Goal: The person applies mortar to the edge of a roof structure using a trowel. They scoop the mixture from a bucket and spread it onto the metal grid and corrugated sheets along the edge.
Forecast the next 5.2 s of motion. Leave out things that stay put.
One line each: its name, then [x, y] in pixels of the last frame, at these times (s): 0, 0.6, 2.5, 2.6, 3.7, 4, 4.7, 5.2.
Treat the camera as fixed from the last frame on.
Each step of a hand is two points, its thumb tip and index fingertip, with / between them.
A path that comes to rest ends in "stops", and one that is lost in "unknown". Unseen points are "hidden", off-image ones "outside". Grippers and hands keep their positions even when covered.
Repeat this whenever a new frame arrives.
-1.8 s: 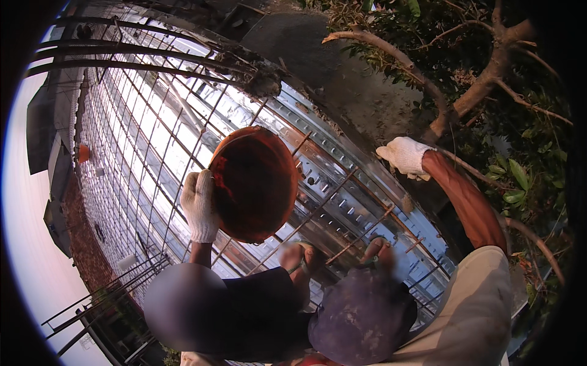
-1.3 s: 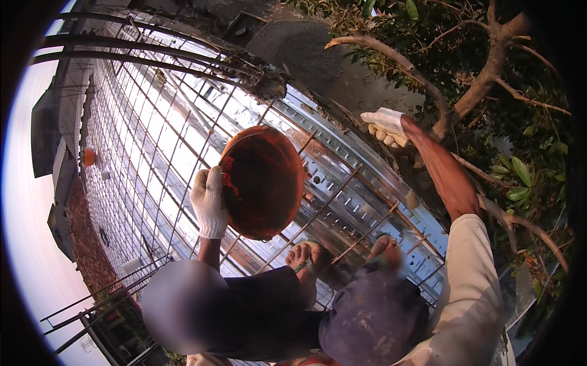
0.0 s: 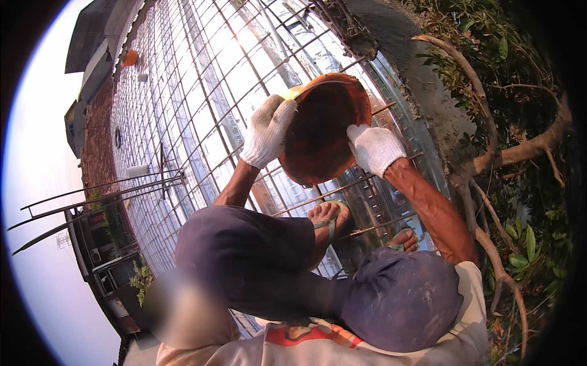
orange mortar bucket: [323, 128] [318, 137] [308, 118] [311, 117] [309, 122] [326, 125] [302, 129] [306, 135]
metal trowel: [341, 135] hidden [451, 123] [450, 123] [409, 136] [366, 111] [330, 129] [322, 139]
left hand: [296, 105]/[292, 113] [285, 124]/[283, 130] [257, 111]/[265, 119] [258, 110]/[267, 118] [273, 109]/[276, 114] [292, 104]/[297, 110] [262, 118]/[266, 127] [284, 129]/[283, 136]
right hand: [359, 144]/[358, 139] [350, 168]/[355, 165] [455, 155]/[458, 152] [454, 153]/[457, 151] [409, 175]/[414, 167] [379, 140]/[385, 132] [354, 152]/[356, 144] [358, 146]/[361, 140]

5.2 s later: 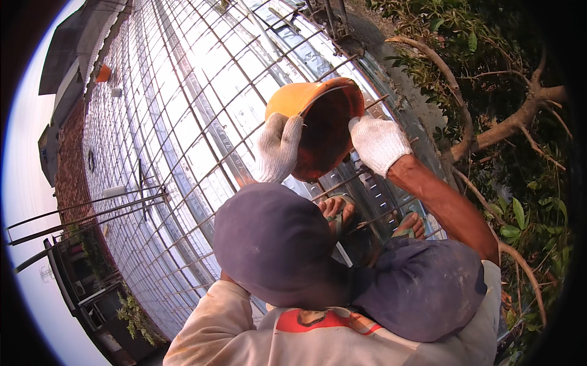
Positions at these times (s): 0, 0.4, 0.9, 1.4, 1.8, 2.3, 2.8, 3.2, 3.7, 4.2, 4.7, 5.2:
orange mortar bucket: [316, 124] [312, 129] [313, 115] [309, 116] [314, 116] [315, 114] [308, 113] [319, 115] [297, 117] [302, 117] [362, 98] [390, 82]
metal trowel: [328, 131] [322, 139] [316, 150] [412, 100] [399, 99] [386, 89] [406, 111] [336, 117] hidden hidden hidden hidden
left hand: [295, 119]/[292, 128] [270, 133]/[277, 141] [267, 112]/[275, 121] [255, 115]/[264, 127] [264, 114]/[271, 126] [262, 104]/[269, 116] [255, 100]/[264, 114] [276, 95]/[277, 111] [255, 106]/[252, 117] [271, 91]/[261, 105] [327, 95]/[310, 106] [360, 95]/[343, 98]
right hand: [362, 136]/[364, 130] [344, 152]/[348, 146] [342, 175]/[341, 165] [431, 137]/[429, 140] [408, 119]/[408, 114] [389, 118]/[388, 115] [401, 147]/[406, 142] [344, 154]/[349, 143] [308, 165]/[305, 158] [322, 149]/[327, 142] [377, 142]/[380, 133] [392, 140]/[396, 132]

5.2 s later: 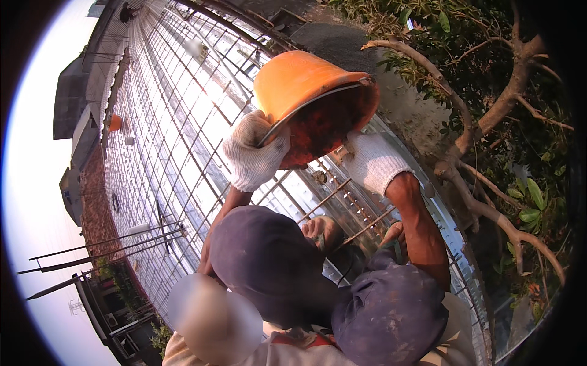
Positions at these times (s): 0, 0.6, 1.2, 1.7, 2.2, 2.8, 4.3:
orange mortar bucket: [314, 105] [334, 124] [273, 134] [269, 147] [272, 143] [387, 77] outside
metal trowel: hidden [318, 165] [413, 110] [361, 112] [379, 132] [422, 198] outside
left hand: [286, 127]/[271, 135] [296, 121]/[285, 135] [217, 147]/[218, 161] [226, 157]/[225, 173] [229, 148]/[228, 162] [309, 43]/[320, 46] outside/[182, 363]
right hand: [349, 156]/[354, 146] [335, 196]/[334, 190] [426, 147]/[422, 144] [372, 150]/[371, 142] [376, 170]/[380, 164] [414, 243]/[414, 239] outside

